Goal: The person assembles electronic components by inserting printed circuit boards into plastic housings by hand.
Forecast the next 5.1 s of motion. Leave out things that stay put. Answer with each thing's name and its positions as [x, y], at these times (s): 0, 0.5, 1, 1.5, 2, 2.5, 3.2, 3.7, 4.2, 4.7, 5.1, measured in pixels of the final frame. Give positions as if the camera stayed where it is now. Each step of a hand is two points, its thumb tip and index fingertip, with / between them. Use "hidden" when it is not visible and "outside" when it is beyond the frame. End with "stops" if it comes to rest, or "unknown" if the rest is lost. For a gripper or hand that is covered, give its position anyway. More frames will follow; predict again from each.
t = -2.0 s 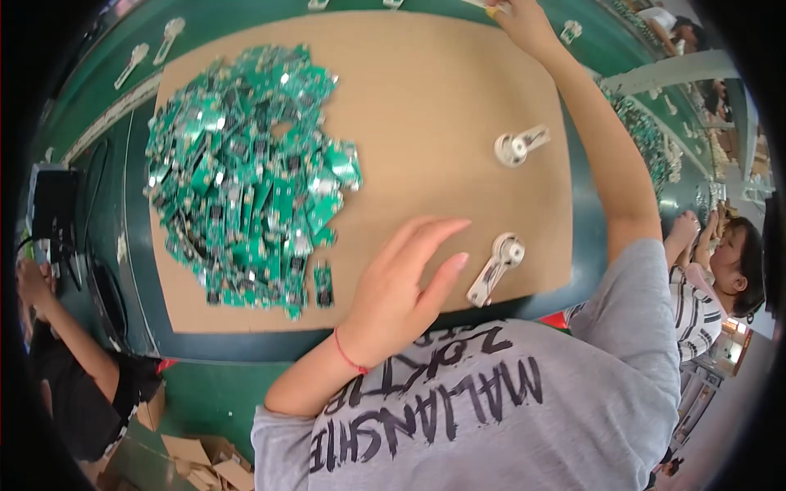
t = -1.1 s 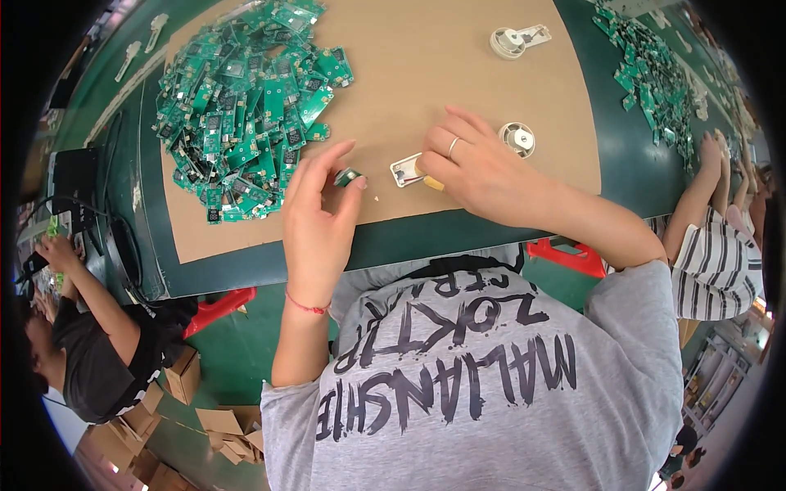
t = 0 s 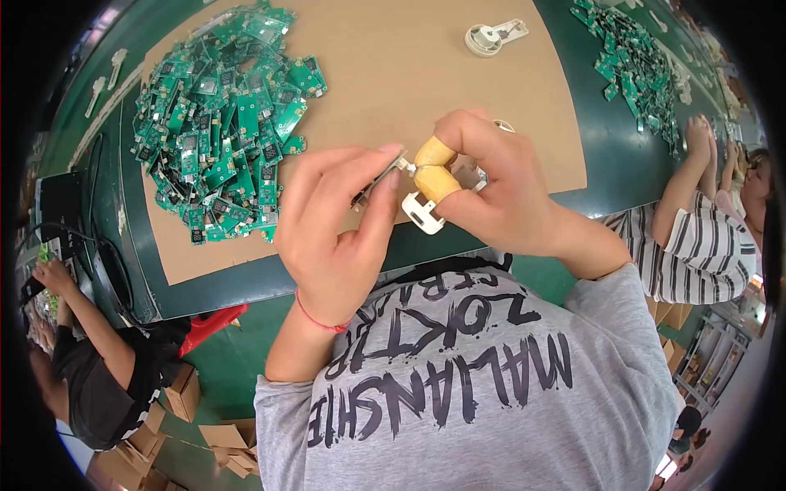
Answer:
white plastic fan housing: [436, 203] [422, 210] [418, 211] [418, 211] [412, 208] [409, 233] [401, 174] [409, 163] [404, 152] [401, 147] [404, 142]
green circuit board: [378, 179] [383, 172] [383, 172] [386, 172] [386, 172] [432, 176] [486, 182] [435, 184] [419, 184] [415, 176] [418, 171]
left hand: [387, 177]/[392, 149] [378, 183]/[385, 154] [374, 184]/[378, 151] [376, 187]/[379, 154] [392, 176]/[336, 111] [418, 175]/[439, 199] [377, 144]/[394, 108] [405, 157]/[374, 93] [390, 137]/[361, 88] [382, 133]/[357, 86] [384, 134]/[359, 85]
right hand: [427, 194]/[437, 166] [412, 199]/[431, 168] [402, 199]/[422, 168] [401, 191]/[411, 164] [394, 169]/[398, 150] [414, 212]/[406, 195] [478, 148]/[459, 134] [435, 155]/[428, 134] [423, 163]/[427, 143] [422, 161]/[420, 134] [417, 164]/[428, 127]

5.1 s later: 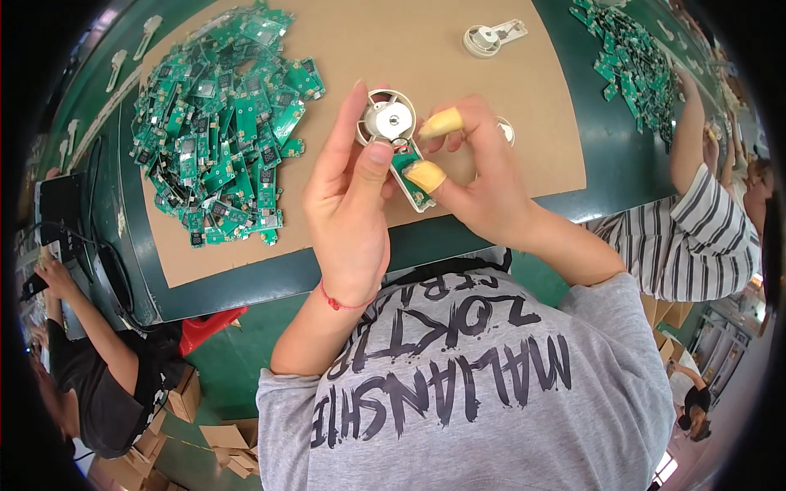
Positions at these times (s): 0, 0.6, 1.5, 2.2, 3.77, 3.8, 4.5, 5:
white plastic fan housing: [399, 147] outside hidden hidden hidden hidden hidden hidden
green circuit board: [413, 178] outside hidden hidden hidden hidden hidden hidden
white plastic fan housing: hidden hidden outside [391, 113] [445, 236] [445, 236] [429, 235] [410, 190]
left hand: [379, 140]/[354, 91] [355, 105]/[278, 65] [420, 129]/[421, 91] [288, 132]/[287, 112] [381, 169]/[391, 146] [380, 170]/[391, 147] [369, 170]/[383, 147] [383, 164]/[323, 103]
right hand: [413, 169]/[423, 132] outside outside [423, 109]/[402, 100] [419, 176]/[411, 191] [418, 176]/[410, 193] [407, 168]/[404, 183] [420, 149]/[415, 145]

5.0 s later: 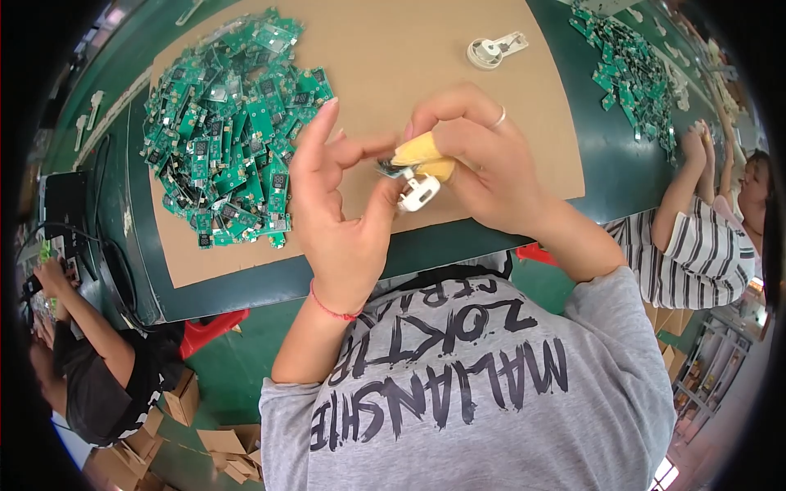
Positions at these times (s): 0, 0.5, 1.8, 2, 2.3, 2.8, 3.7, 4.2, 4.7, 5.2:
white plastic fan housing: [420, 190] [421, 197] [392, 141] [379, 127] outside outside stops
green circuit board: [393, 167] hidden [406, 175] [397, 173] outside hidden hidden hidden hidden hidden
white plastic fan housing: hidden hidden hidden hidden outside outside outside outside outside [413, 168]
left hand: [393, 167]/[339, 107] [400, 166]/[418, 140] [389, 151]/[360, 99] [393, 124]/[328, 78] [362, 138]/[309, 89] [305, 118]/[300, 85] [474, 280]/[462, 317] [347, 153]/[334, 75] [448, 150]/[458, 128] [304, 82]/[319, 62]
right hand: [428, 154]/[424, 149] [444, 159]/[447, 137] [413, 167]/[413, 156] [396, 156]/[384, 153] outside outside [433, 320]/[416, 318] outside outside [435, 179]/[425, 167]

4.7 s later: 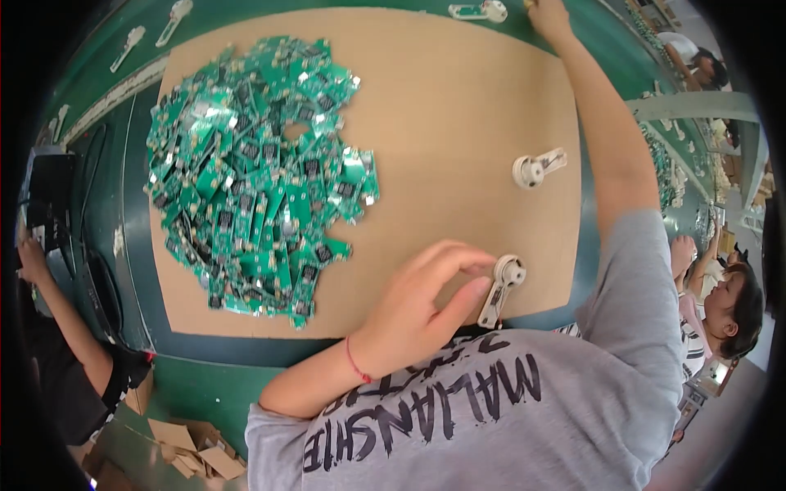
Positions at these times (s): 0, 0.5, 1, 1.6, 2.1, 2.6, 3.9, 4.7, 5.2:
white plastic fan housing: [531, 4] [449, 299] [443, 335] [462, 344] [491, 393] [493, 411] [475, 395] [490, 409] [489, 410]
green circuit board: hidden hidden hidden [407, 247] [428, 298] [448, 300] [437, 319] [463, 320] [439, 308]
green circuit board: hidden hidden [408, 211] [424, 233] stops
left hand: [479, 284]/[492, 262] [348, 154]/[369, 135] [373, 198]/[396, 175] [391, 254]/[409, 237] [432, 295]/[446, 288] [423, 297]/[447, 304] [428, 284]/[458, 279] [438, 297]/[420, 224] [427, 281]/[405, 214]
right hand: [536, 3]/outside [451, 282]/[447, 273] [437, 305]/[434, 301] [448, 301]/[446, 289] [467, 303]/[456, 302] [462, 317]/[456, 319] [457, 321]/[464, 317] [472, 304]/[463, 273] [451, 290]/[456, 282]

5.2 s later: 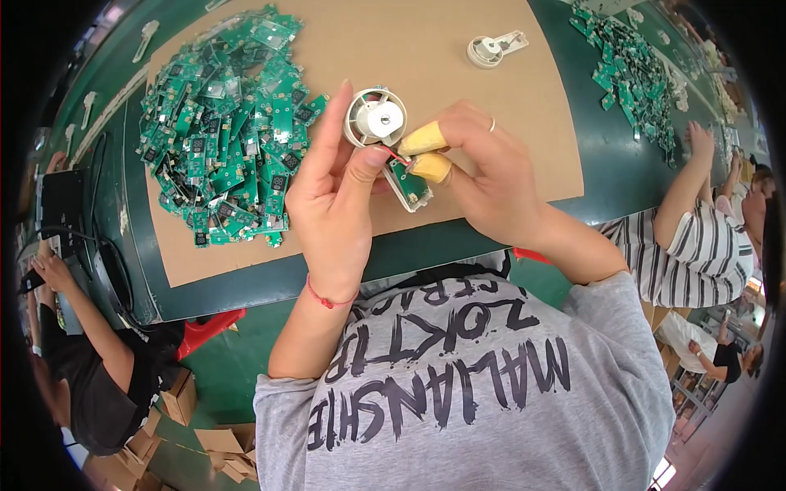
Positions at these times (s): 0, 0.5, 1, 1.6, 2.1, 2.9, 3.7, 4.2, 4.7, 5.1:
white plastic fan housing: [388, 145] [396, 124] outside outside stops
green circuit board: [408, 180] [408, 162] outside hidden hidden hidden hidden hidden hidden hidden
white plastic fan housing: [495, 48] [495, 48] [495, 48] [490, 41] [438, 110] [432, 124] [457, 124] [492, 155] [468, 178] [456, 184]
green circuit board: [367, 101] [367, 101] [367, 101] [367, 101] [369, 99] hidden hidden [392, 107] [417, 138] [421, 131]
left hand: [380, 144]/[345, 90] [374, 133]/[337, 80] [357, 110]/[308, 67] [415, 136]/[404, 86] [355, 135]/[354, 106] [407, 135]/[401, 127] [378, 119]/[354, 119] [386, 118]/[376, 93] [412, 152]/[423, 123] [406, 154]/[419, 119]
right hand: [420, 162]/[415, 143] [405, 159]/[419, 129] outside [487, 34]/[488, 26] [443, 120]/[431, 106] [429, 133]/[426, 121] [436, 111]/[428, 104] [457, 119]/[447, 122] [453, 153]/[468, 134] [443, 157]/[459, 138]

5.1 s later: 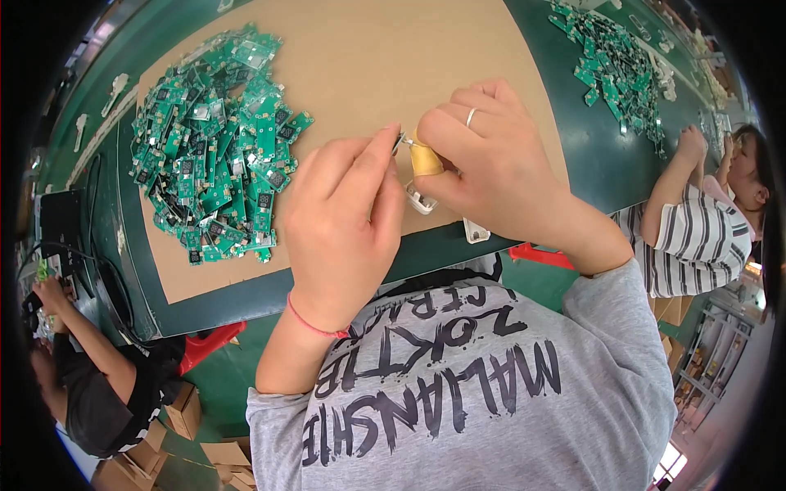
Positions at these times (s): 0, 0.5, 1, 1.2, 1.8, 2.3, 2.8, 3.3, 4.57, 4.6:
white plastic fan housing: [426, 195] [425, 202] [421, 183] [409, 206] [374, 163] [378, 159] [378, 151] [348, 141] hidden hidden
green circuit board: [397, 144] [400, 150] [378, 159] [375, 165] [441, 216] [396, 186] [397, 181] [374, 185] hidden hidden
left hand: [384, 167]/[393, 132] [383, 179]/[398, 133] [379, 153]/[339, 97] [396, 176]/[409, 171] [369, 157]/[340, 106] [372, 156]/[337, 99] [366, 147]/[335, 98] [366, 129]/[311, 83] [383, 160]/[381, 126] [376, 165]/[375, 136]
right hand: [420, 168]/[434, 148] [419, 171]/[420, 145] [401, 151]/[390, 137] [403, 165]/[400, 150] [441, 188]/[416, 179] [408, 167]/[395, 147] [405, 170]/[404, 146] [369, 168]/[370, 164] outside outside

